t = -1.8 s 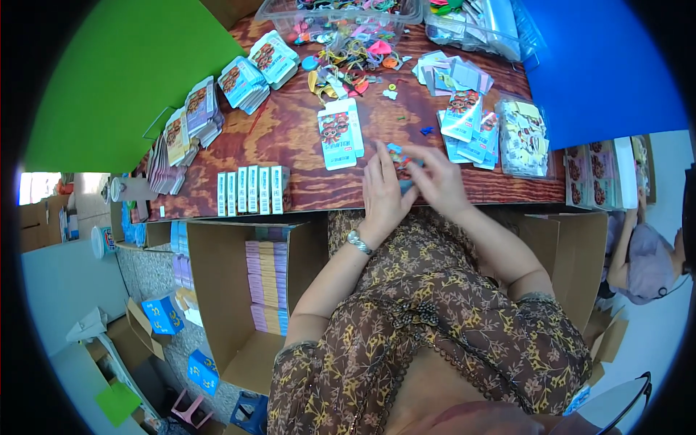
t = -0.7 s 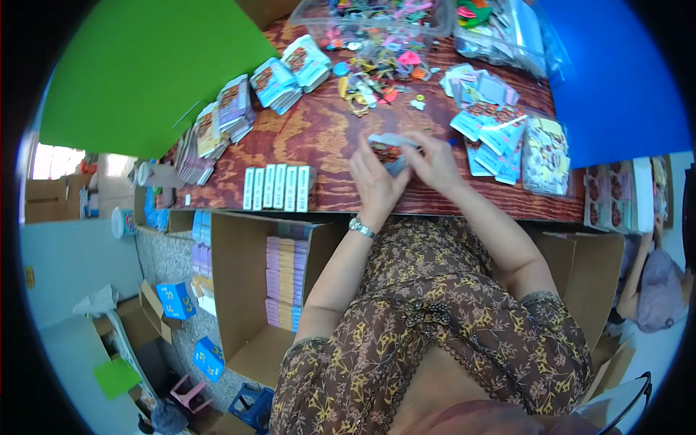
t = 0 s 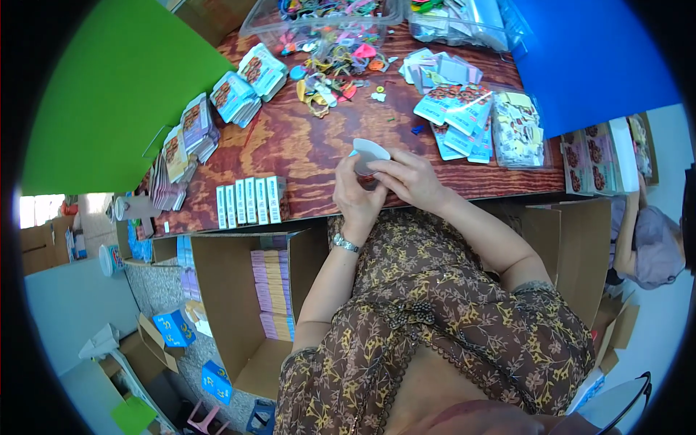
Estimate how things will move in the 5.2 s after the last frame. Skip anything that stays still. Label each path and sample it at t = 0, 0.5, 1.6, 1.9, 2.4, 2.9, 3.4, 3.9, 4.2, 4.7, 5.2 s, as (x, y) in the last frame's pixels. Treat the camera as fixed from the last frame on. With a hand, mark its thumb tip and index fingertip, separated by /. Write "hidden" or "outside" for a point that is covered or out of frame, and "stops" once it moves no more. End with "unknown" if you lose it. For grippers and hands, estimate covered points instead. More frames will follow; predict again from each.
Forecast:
small blue printed carton: (369, 162) (379, 166) (384, 164) (386, 166) (385, 160) (379, 171) (374, 165) (364, 160) (375, 153) (376, 145) (404, 126)
pale lilac card: hidden hidden hidden hidden hidden hidden hidden hidden (461, 71) (433, 76) (433, 68)
left hand: (379, 176)/(355, 154) (394, 176)/(368, 152) (391, 179)/(359, 146) (390, 180)/(362, 148) (394, 177)/(360, 141) (407, 195)/(357, 134) (400, 185)/(362, 142) (388, 176)/(353, 145) (390, 174)/(357, 141) (383, 171)/(350, 140) (412, 153)/(379, 115)
right hand: (381, 178)/(372, 161) (386, 157)/(380, 148) (401, 164)/(395, 136) (403, 169)/(394, 140) (384, 166)/(383, 136) (388, 156)/(372, 155) (383, 167)/(373, 161) (430, 119)/(427, 101) (445, 86)/(450, 60) (437, 84)/(439, 63) (441, 67)/(441, 52)

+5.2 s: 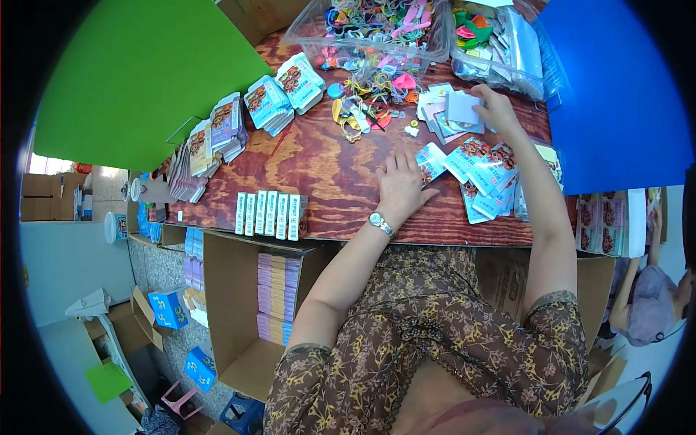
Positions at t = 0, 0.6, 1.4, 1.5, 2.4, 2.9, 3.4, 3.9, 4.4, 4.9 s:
small blue printed carton: (427, 164) (391, 172) (380, 177) (381, 181) (358, 189) (356, 185) (358, 187) (353, 190) (360, 195) (353, 194)
pale lilac card: (463, 108) (449, 102) (401, 164) (401, 175) hidden hidden hidden hidden hidden hidden
thin black trinket: (374, 122) (374, 122) (374, 122) (374, 122) (375, 122) (367, 174) (366, 184) (357, 188) stops
left hand: (431, 192)/(405, 150) (403, 192)/(374, 167) (384, 194)/(360, 165) (386, 195)/(364, 167) (369, 207)/(335, 182) (364, 206)/(335, 177) (365, 208)/(334, 176) (364, 210)/(337, 178) (362, 212)/(342, 181) (359, 212)/(333, 182)
right hand: (471, 108)/(473, 91) (466, 101)/(468, 99) (419, 152)/(403, 147) (414, 160)/(399, 155) (381, 127)/(384, 115) (409, 162)/(393, 156) (387, 178)/(379, 170) (382, 187)/(349, 176) (386, 194)/(369, 188) (365, 165)/(363, 160)

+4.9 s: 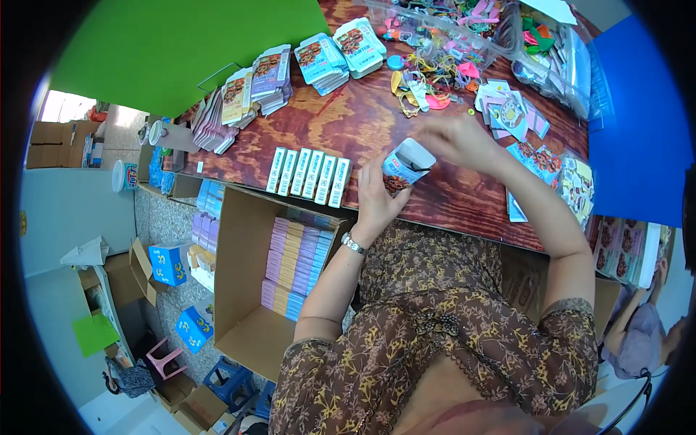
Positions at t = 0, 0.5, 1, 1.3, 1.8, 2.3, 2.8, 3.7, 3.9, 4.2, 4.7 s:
thin black trinket: (412, 165) (403, 163) (399, 157) (408, 156) (410, 159) hidden hidden hidden hidden hidden hidden
blue cartoon bookmark strip: hidden hidden (447, 98) (464, 100) (453, 117) (436, 139) (441, 151) (446, 138) (448, 136) (448, 133) (438, 54)
left hand: (406, 188)/(388, 151) (404, 186)/(381, 152) (406, 182)/(378, 150) (412, 181)/(387, 147) (412, 184)/(387, 149) (416, 182)/(390, 147) (413, 179)/(385, 146) (423, 185)/(395, 147) stops
right hand: (426, 141)/(424, 135) (412, 115)/(416, 102) (463, 100)/(463, 99) (481, 103)/(479, 101) (469, 119)/(463, 117) (457, 137)/(450, 135) (462, 146)/(457, 143) (466, 133)/(460, 130) (468, 132)/(463, 127) (466, 129)/(461, 126) (451, 60)/(447, 58)

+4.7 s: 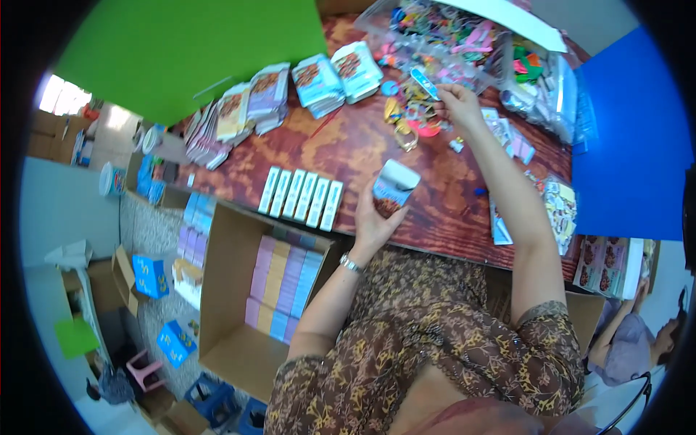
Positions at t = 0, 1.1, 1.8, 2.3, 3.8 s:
small blue printed carton: (394, 188) (388, 195) (400, 192) (405, 196) (415, 217)
pale yellow ring trinket: (406, 138) (395, 142) (405, 185) hidden hidden
left hand: (405, 209)/(377, 179) (401, 212)/(374, 182) (411, 208)/(384, 176) (417, 216)/(396, 180) (422, 222)/(406, 193)
right hand: (437, 90)/(434, 87) (409, 146)/(401, 135) (419, 188)/(416, 177) (429, 213)/(423, 198) (445, 231)/(448, 222)

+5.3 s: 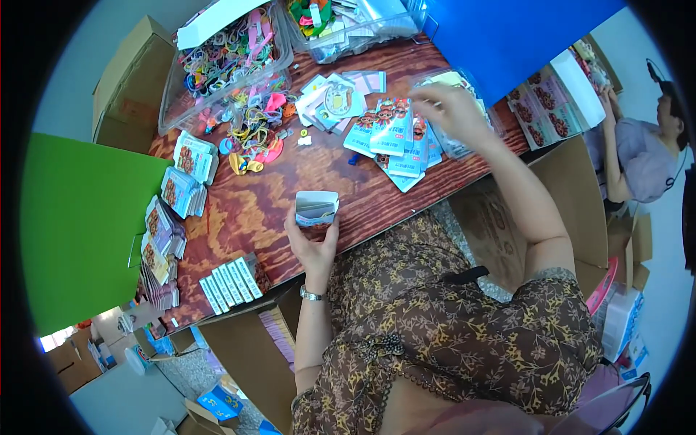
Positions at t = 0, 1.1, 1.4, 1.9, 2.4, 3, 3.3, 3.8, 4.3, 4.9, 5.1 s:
small blue printed carton: (316, 211) (324, 213) (323, 215) (326, 215) (330, 213) (329, 214) (327, 216) (328, 215) (329, 216) (336, 205) (316, 212)
small cartoon sticker: hidden hidden hidden hidden hidden hidden hidden hidden (470, 109) (328, 202) hidden
left hand: (336, 219)/(300, 203) (340, 221)/(305, 204) (340, 222)/(304, 204) (342, 223)/(307, 205) (341, 222)/(309, 204) (340, 224)/(307, 206) (340, 224)/(306, 206) (345, 224)/(309, 206) (343, 224)/(309, 207) (352, 216)/(312, 196) (344, 216)/(291, 208)
right hand: (414, 115)/(409, 103) (458, 79)/(458, 76) (455, 103)/(460, 104) (459, 100)/(464, 99) (456, 110)/(459, 109) (468, 90)/(467, 84) (458, 124)/(457, 122) (450, 135)/(450, 120) (460, 115)/(463, 113) (340, 207)/(330, 196) (333, 213)/(320, 199)

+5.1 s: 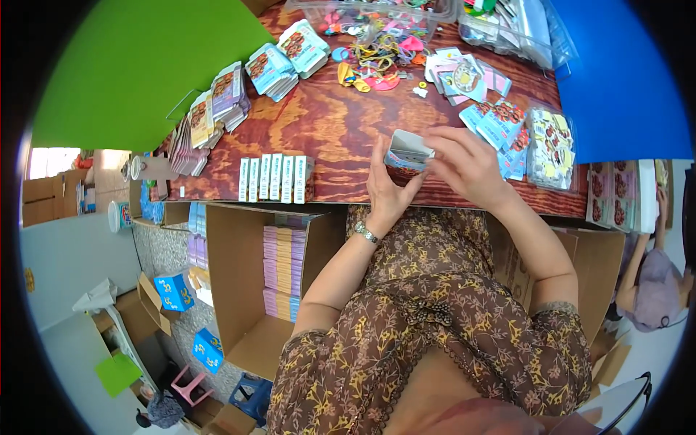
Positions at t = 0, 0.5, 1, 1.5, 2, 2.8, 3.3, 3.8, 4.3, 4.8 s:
small blue printed carton: (408, 156) (404, 151) (405, 159) (398, 161) (399, 161) (400, 161) (401, 156) (335, 158) (329, 166) (313, 178)
left hand: (421, 175)/(382, 138) (406, 170)/(388, 148) (399, 171)/(394, 159) (398, 169)/(385, 162) (399, 169)/(384, 159) (398, 170)/(396, 160) (397, 167)/(394, 149) (331, 174)/(321, 143) (255, 176)/(244, 170) (259, 171)/(248, 164)
right hand: (428, 164)/(428, 144) (420, 162)/(415, 147) (420, 156)/(410, 138) (413, 160)/(404, 150) (416, 168)/(406, 160) (425, 168)/(408, 156) (420, 153)/(405, 140) (355, 185)/(334, 167) (342, 183)/(316, 138) (324, 202)/(307, 150)

